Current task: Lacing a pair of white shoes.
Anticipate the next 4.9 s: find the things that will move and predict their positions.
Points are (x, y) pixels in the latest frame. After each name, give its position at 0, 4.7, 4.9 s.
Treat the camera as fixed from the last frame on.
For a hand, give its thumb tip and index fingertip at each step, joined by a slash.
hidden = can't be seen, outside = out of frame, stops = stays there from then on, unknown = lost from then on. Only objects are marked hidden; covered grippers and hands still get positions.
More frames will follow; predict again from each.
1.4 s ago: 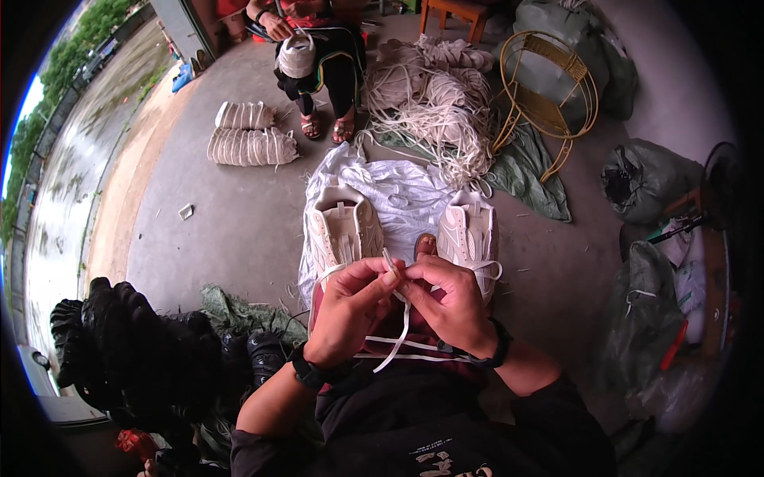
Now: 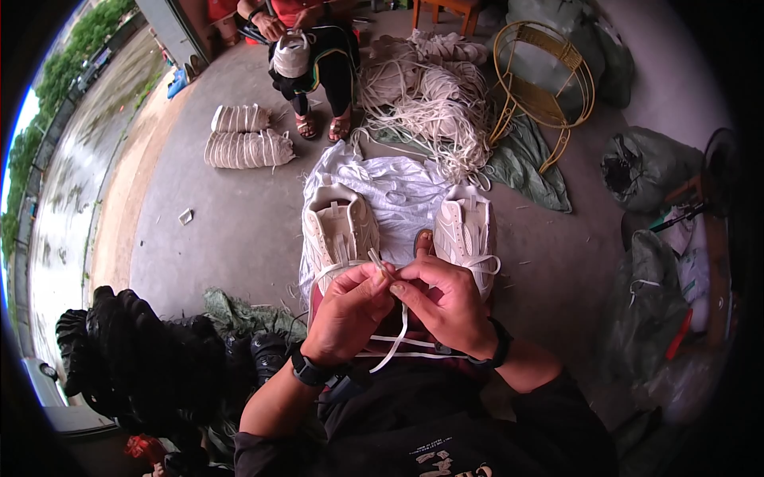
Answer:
white sneaker: (340, 236) (362, 298) (361, 307)
right hand: (401, 285)/(402, 278) (381, 324)/(410, 287) (386, 337)/(416, 303)

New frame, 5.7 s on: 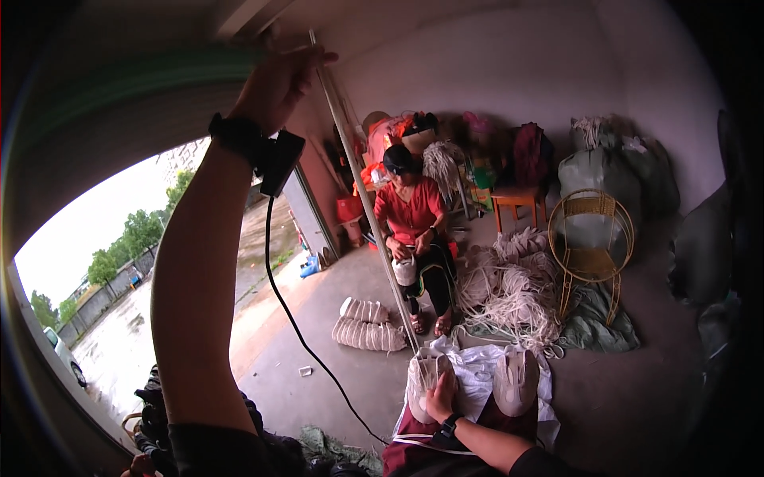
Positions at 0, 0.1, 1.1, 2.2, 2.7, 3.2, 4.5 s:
white flat shoelace: (374, 224) (375, 222) (366, 226) hidden hidden hidden (406, 355)
left hand: (319, 49)/(327, 50) (318, 48)/(327, 47) (302, 55)/(313, 56) unknown
right hand: (431, 388)/(448, 368) (432, 389)/(448, 368) (430, 389)/(447, 370) (423, 376)/(437, 359) (421, 375)/(435, 359) (444, 368)/(448, 348) (412, 355)/(415, 354)

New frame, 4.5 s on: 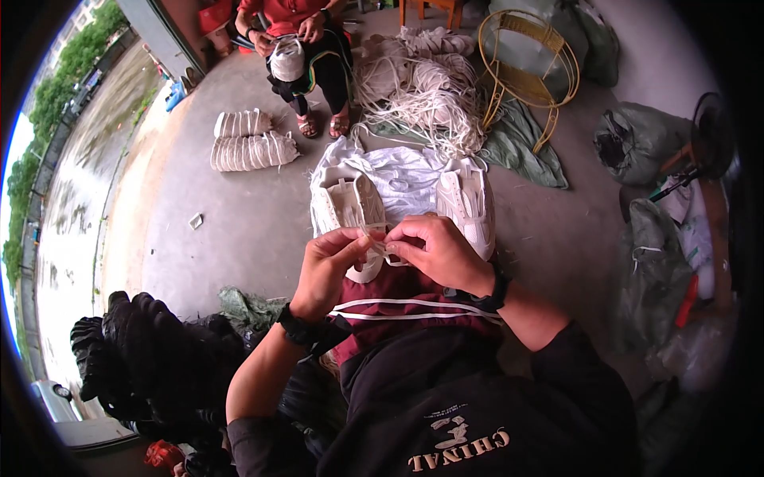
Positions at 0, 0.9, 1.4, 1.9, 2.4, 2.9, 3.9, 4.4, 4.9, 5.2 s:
white flat shoelace: (377, 243) (342, 227) (349, 224) (450, 221) (488, 210) (491, 210) (499, 200) (520, 195) (540, 195) (550, 192)
left hand: (368, 237)/(379, 236) (118, 238)/(121, 217) (105, 249)/(103, 225) (277, 187)/(291, 177) (360, 192)/(365, 192) (369, 199)/(368, 209) (373, 213)/(368, 212) (386, 210)/(383, 210) (401, 208)/(399, 206) (404, 210)/(401, 208)
right hand: (394, 245)/(395, 238) (619, 148)/(608, 135) (659, 166)/(652, 160) (659, 181)/(655, 177) (652, 182)/(647, 179) (648, 180)/(644, 177) (653, 179)/(649, 175) (652, 175)/(653, 171) (660, 177)/(660, 173) (664, 174)/(662, 172)

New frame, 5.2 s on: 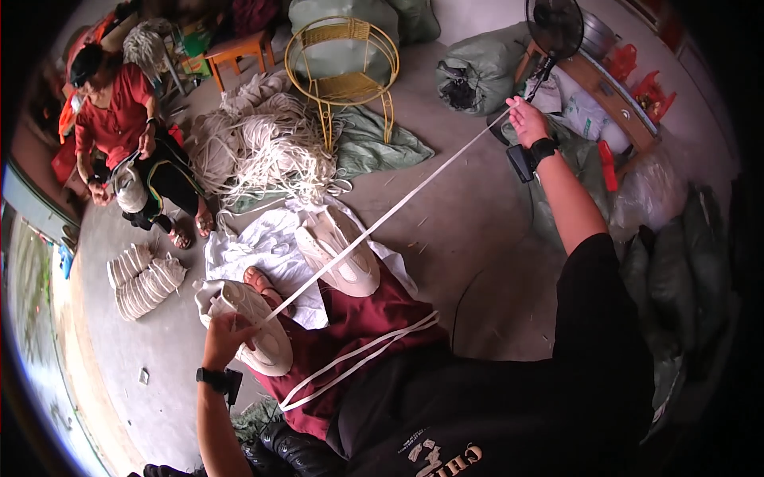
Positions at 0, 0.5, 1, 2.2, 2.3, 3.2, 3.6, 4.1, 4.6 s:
white sneaker: (251, 326) (253, 324) (253, 325) (232, 336) (234, 340) (214, 387) (208, 393) (205, 399) (217, 392)
white flat shoelace: (384, 219) (397, 210) (405, 203) (378, 231) (370, 237) (293, 341) (266, 364) (249, 369) (247, 368)
left hand: (258, 328)/(256, 326) (260, 329)/(256, 326) (260, 330)/(256, 328) (243, 339)/(241, 341) (242, 339)/(240, 341) (221, 385)/(219, 377) (215, 393)/(213, 385) (211, 398)/(208, 386) (219, 386)/(217, 376)
right hand: (521, 95)/(517, 94) (532, 89)/(527, 90) (537, 87)/(530, 85) (510, 77)/(502, 77) (509, 78)/(502, 78) (358, 111)/(350, 111) (264, 236)/(265, 241) (256, 284)/(263, 284) (239, 302)/(248, 303)

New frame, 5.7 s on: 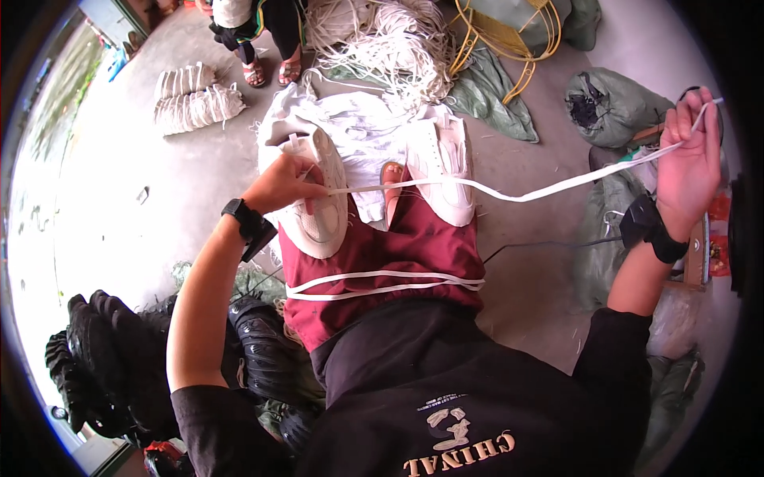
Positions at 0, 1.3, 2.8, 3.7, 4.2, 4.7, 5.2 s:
white sneaker: (313, 197) (322, 188) (326, 180) (322, 179) (317, 184) (325, 178) (324, 176)
white flat shoelace: (501, 196) (412, 180) (353, 200) (347, 200) (355, 214) (362, 211) (361, 207)
left hand: (328, 190)/(326, 188) (332, 175)/(330, 179) (339, 181)/(337, 178) (339, 182)/(334, 179) (333, 181)/(330, 180) (340, 178)/(338, 177) (343, 175)/(340, 176)
right hand: (711, 116)/(693, 83) (365, 184)/(366, 191) (363, 193)/(366, 198) (350, 188)/(356, 191) (351, 181)/(356, 141) (350, 189)/(347, 141) (350, 188)/(352, 135)

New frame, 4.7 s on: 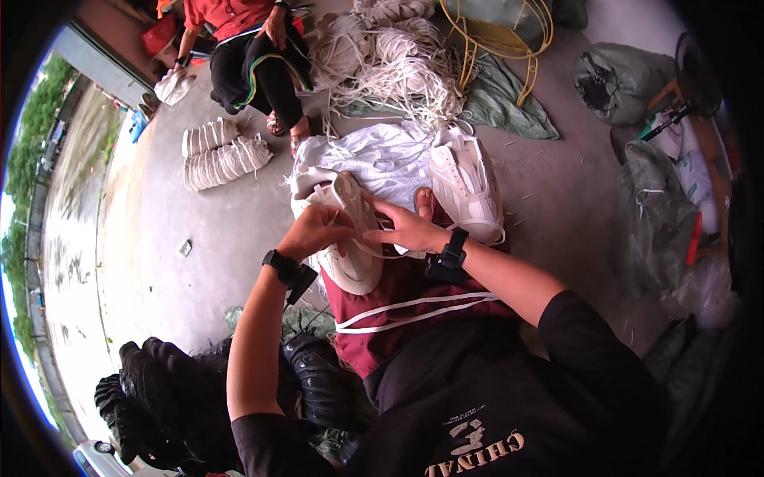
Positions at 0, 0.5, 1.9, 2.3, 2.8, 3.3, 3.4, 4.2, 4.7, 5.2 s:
white sneaker: (346, 231) (345, 230) (350, 228) (350, 228) (348, 228) (351, 224) (350, 224) (354, 217) (365, 209) (369, 210)
white flat shoelace: (382, 255) (381, 252) (375, 242) (368, 236) (381, 245) (385, 245) (384, 246) (391, 240) (403, 234) (405, 236)
left hand: (358, 230)/(357, 229) (360, 228)/(359, 228) (361, 227)/(359, 227) (361, 227)/(361, 229) (357, 227)/(357, 227) (360, 224)/(360, 225) (360, 223)/(360, 225) (359, 214)/(368, 218) (382, 216)/(385, 217) (383, 218)/(390, 212)
right hand: (368, 238)/(362, 194) (369, 237)/(365, 188) (380, 229)/(383, 226) (376, 232)/(380, 231) (374, 227)/(368, 183) (372, 233)/(366, 178) (370, 231)/(364, 177) (359, 205)/(358, 163) (377, 200)/(371, 150) (380, 203)/(376, 152)

